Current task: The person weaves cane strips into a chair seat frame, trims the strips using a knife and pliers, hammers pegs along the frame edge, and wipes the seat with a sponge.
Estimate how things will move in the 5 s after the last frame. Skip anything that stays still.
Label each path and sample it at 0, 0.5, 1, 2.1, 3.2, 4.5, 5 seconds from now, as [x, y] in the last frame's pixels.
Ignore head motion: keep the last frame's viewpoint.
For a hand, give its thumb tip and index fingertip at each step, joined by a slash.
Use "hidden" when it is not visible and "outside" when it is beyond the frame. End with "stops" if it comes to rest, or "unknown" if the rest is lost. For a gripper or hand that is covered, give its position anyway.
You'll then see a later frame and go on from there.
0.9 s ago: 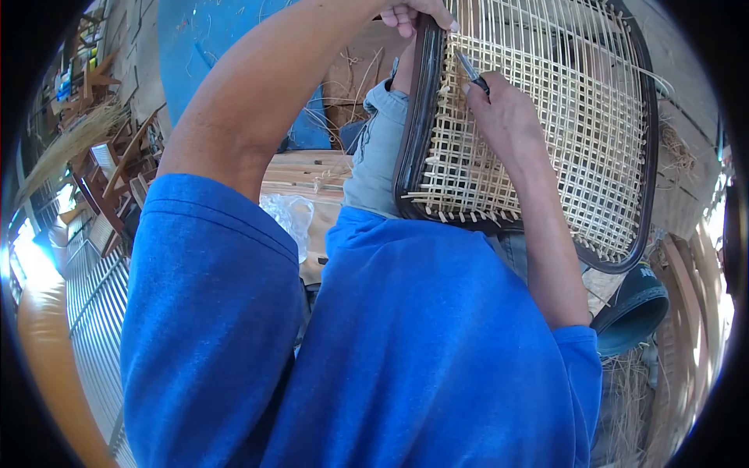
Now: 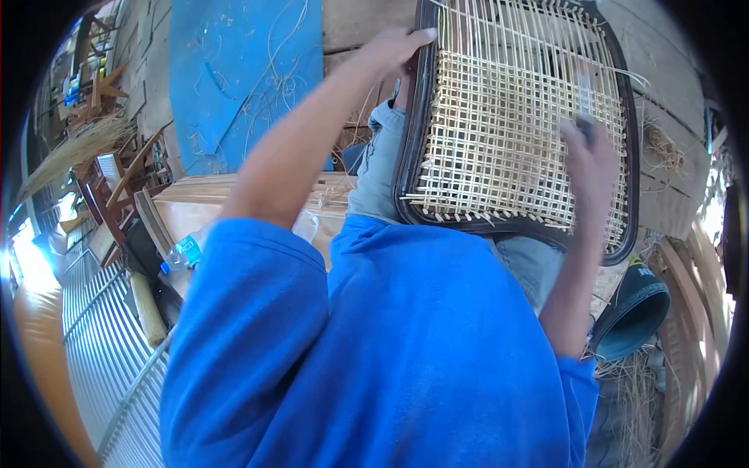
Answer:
wooden chair with woven cane panel: [518, 117] [525, 112] [518, 103] [482, 102] [508, 103] [500, 102] [500, 102]
small black-handled knife: [584, 115] [649, 265] [642, 279] [608, 285] hidden hidden hidden
long loose cane strip: [544, 43] [544, 43] [544, 43] [544, 43] [544, 43] [491, 42] [497, 38]
left hand: [435, 34]/[422, 44] [442, 57]/[426, 60] [424, 52]/[419, 50] [405, 62]/[380, 60] [401, 11]/[413, 24] [235, 13]/[237, 40] outside
right hand: [562, 120]/[574, 117] [631, 230]/[626, 238] [616, 231]/[614, 235] [583, 265]/[584, 269] [631, 137]/[624, 146] [622, 82]/[622, 81] [613, 54]/[611, 54]

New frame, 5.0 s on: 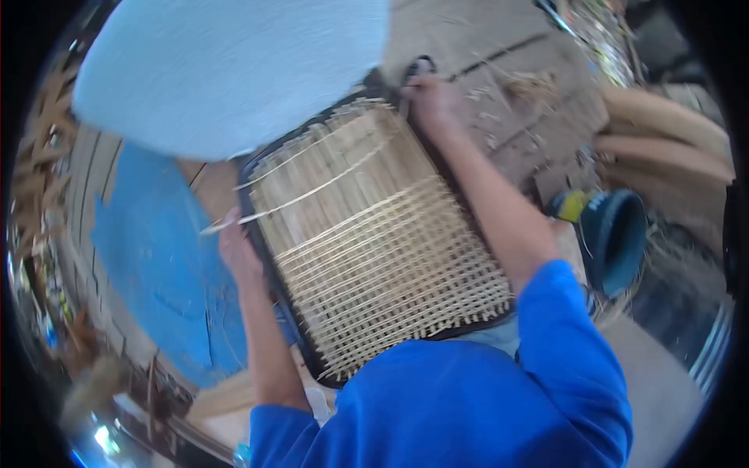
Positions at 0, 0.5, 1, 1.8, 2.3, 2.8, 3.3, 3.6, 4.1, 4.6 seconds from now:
blue-gray sponge block: hidden hidden [318, 316] [318, 316] [324, 312] [284, 334] [232, 375] [422, 366] [653, 254] [594, 229]
left hand: [232, 214]/[240, 206] [241, 268]/[255, 260] [248, 348]/[249, 348] [324, 322]/[318, 314] [315, 313]/[309, 307] [280, 326]/[279, 329] [231, 392]/[233, 373] [401, 390]/[382, 336] [439, 275]/[417, 236] [267, 302]/[267, 295]
right hand: [410, 88]/[411, 87] [560, 191]/[555, 183] [554, 229]/[555, 215] [558, 258]/[559, 250] [561, 260]/[559, 255] [569, 238]/[567, 227] [430, 355]/[422, 332] [458, 403]/[439, 319] [646, 259]/[654, 251] [586, 236]/[589, 238]

